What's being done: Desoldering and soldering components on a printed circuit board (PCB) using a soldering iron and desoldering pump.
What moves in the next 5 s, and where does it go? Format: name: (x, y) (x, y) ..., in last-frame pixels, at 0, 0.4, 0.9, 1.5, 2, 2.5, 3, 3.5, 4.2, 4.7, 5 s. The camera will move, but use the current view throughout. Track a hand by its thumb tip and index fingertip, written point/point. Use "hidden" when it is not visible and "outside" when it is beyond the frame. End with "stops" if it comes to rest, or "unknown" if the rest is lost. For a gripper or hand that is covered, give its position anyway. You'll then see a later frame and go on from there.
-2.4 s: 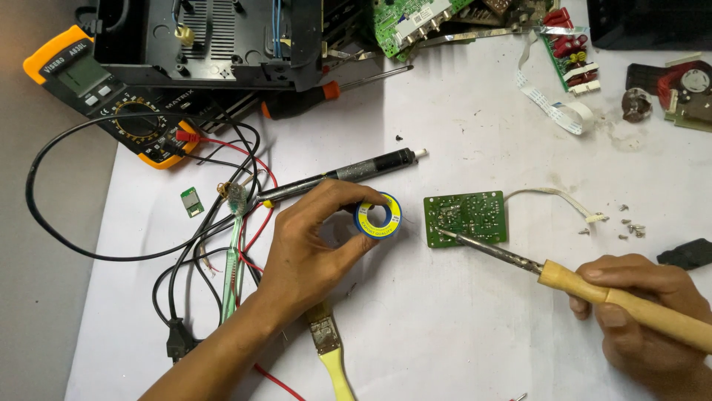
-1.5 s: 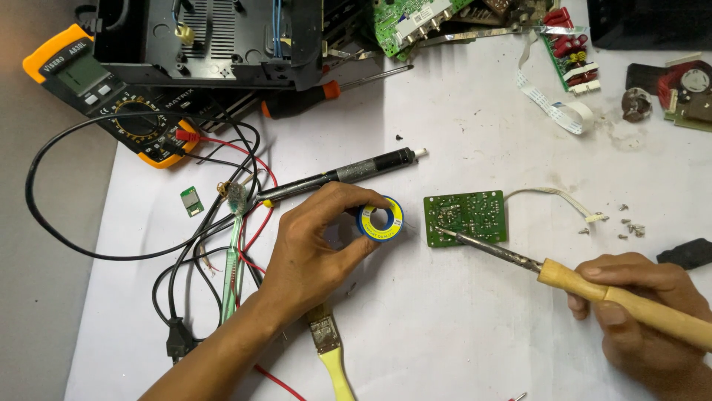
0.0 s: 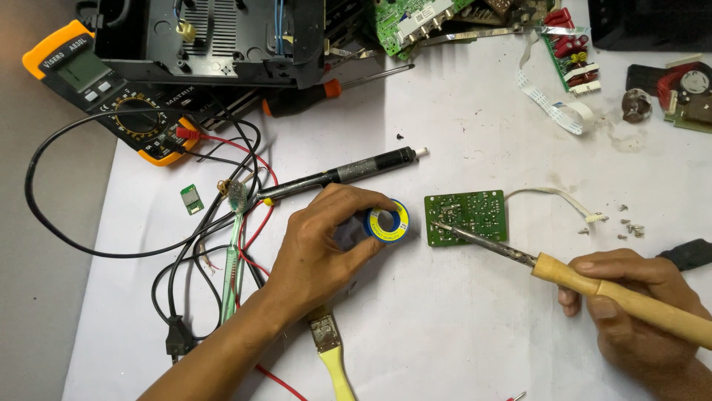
wooden-handled soldering iron: (556, 272) (554, 271) (554, 271) (556, 273) (556, 273) (557, 272) (558, 272) (560, 273) (576, 271) (674, 234) (666, 246)
blue solder spool with yellow label: (386, 221) (386, 221) (386, 221) (385, 222) (385, 222) (386, 222) (386, 222) (386, 222) (385, 223) (404, 246) (415, 256)
left hand: (384, 233)/(393, 211) (389, 231)/(393, 212) (387, 232)/(393, 212) (387, 231)/(393, 212) (391, 231)/(393, 212) (389, 231)/(393, 212) (388, 232)/(394, 212) (389, 233)/(393, 213) (389, 233)/(393, 214) (403, 260)/(412, 233) (410, 268)/(421, 244)
right hand: (594, 287)/(591, 267) (595, 291)/(593, 268) (597, 290)/(594, 269) (600, 291)/(593, 268) (596, 290)/(593, 269) (598, 289)/(592, 268) (600, 292)/(589, 266) (603, 288)/(593, 268) (625, 287)/(604, 268) outside/(711, 234) outside

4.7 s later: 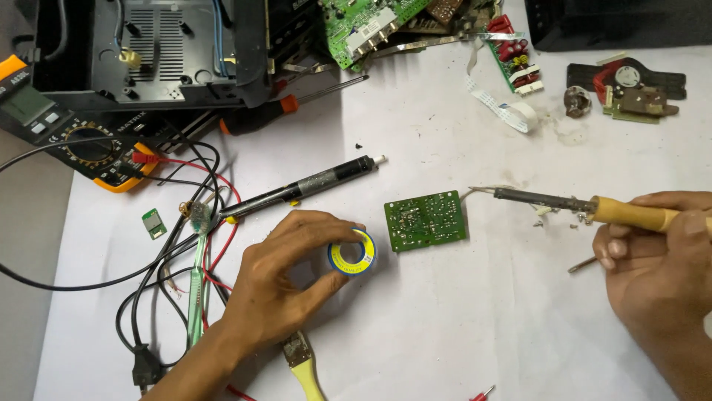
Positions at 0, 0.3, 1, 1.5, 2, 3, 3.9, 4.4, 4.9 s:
wooden-handled soldering iron: (611, 212) (607, 224) (591, 230) (592, 226) (612, 214) (580, 219) (579, 219) (547, 240) (545, 240)
blue solder spool with yellow label: (352, 253) (360, 263) (359, 272) (351, 290) stops
green circuit board with white cable: (425, 221) (425, 221) (425, 221) (425, 221) (421, 217) (421, 229) (414, 235) (392, 241) (397, 243)
left hand: (353, 267)/(357, 239) (360, 274)/(367, 249) (361, 280)/(369, 258) (376, 319)/(385, 252) (404, 267)/(404, 207) (414, 276)/(406, 224) (391, 281)/(395, 238) (385, 287)/(362, 248) (389, 285)/(361, 268)
right hand: (687, 208)/(643, 208) (666, 222)/(651, 222) (648, 225)/(629, 223) (647, 225)/(627, 218) (686, 205)/(652, 209) (630, 210)/(615, 215) (612, 214)/(618, 217) (574, 238)/(574, 233) (570, 237)/(569, 235)

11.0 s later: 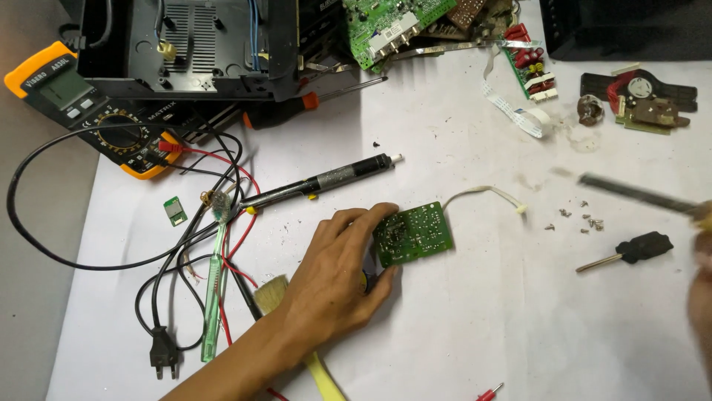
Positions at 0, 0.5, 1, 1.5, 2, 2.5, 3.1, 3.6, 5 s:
wooden-handled soldering iron: (701, 216) (582, 276) (572, 272) (568, 272) (566, 271) (565, 271) (568, 272) (574, 269) (571, 265)
right hand: (689, 247)/(686, 217) (623, 281)/(617, 268) (608, 271)/(598, 270) (605, 271)/(604, 266) (602, 273)/(600, 266) (603, 275)/(601, 267) (606, 273)/(605, 267) (615, 267)/(608, 265) (613, 266)/(605, 261)

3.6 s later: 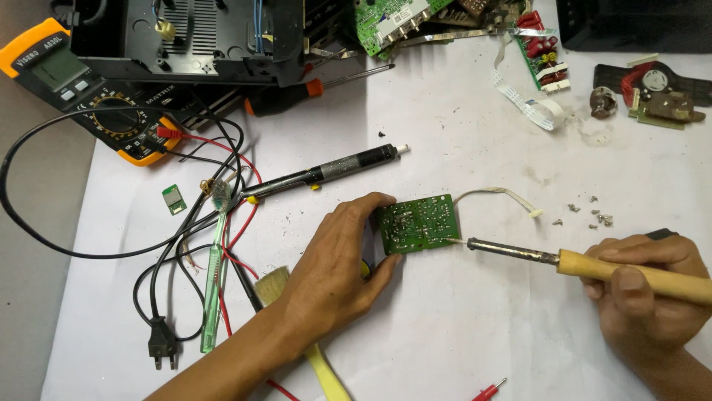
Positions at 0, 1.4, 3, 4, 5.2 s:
wooden-handled soldering iron: (581, 266) (578, 262) (707, 221) (586, 272) (577, 280)
right hand: (624, 265)/(616, 263) (621, 264)/(612, 258) (681, 269)/(699, 224) (624, 277)/(624, 270) (614, 292)/(614, 278)

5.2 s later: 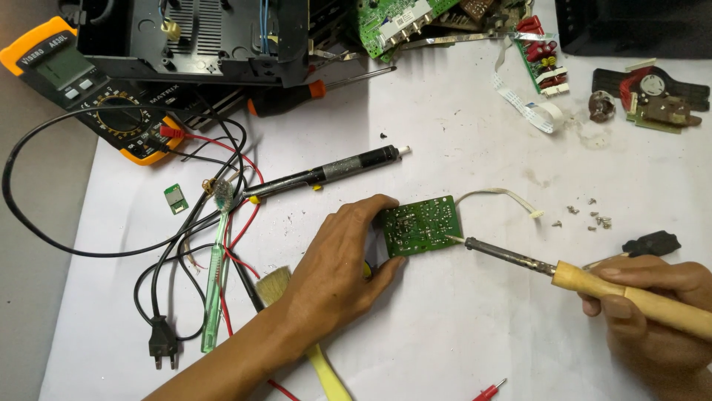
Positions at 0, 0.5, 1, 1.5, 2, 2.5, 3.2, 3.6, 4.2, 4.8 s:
right hand: (612, 293)/(612, 279) (615, 286)/(624, 273) (604, 286)/(610, 271) (600, 287)/(606, 271) (595, 290)/(599, 271) (597, 290)/(599, 271) (616, 283)/(621, 269) (600, 289)/(605, 272) (615, 293)/(616, 272) (595, 294)/(603, 276)

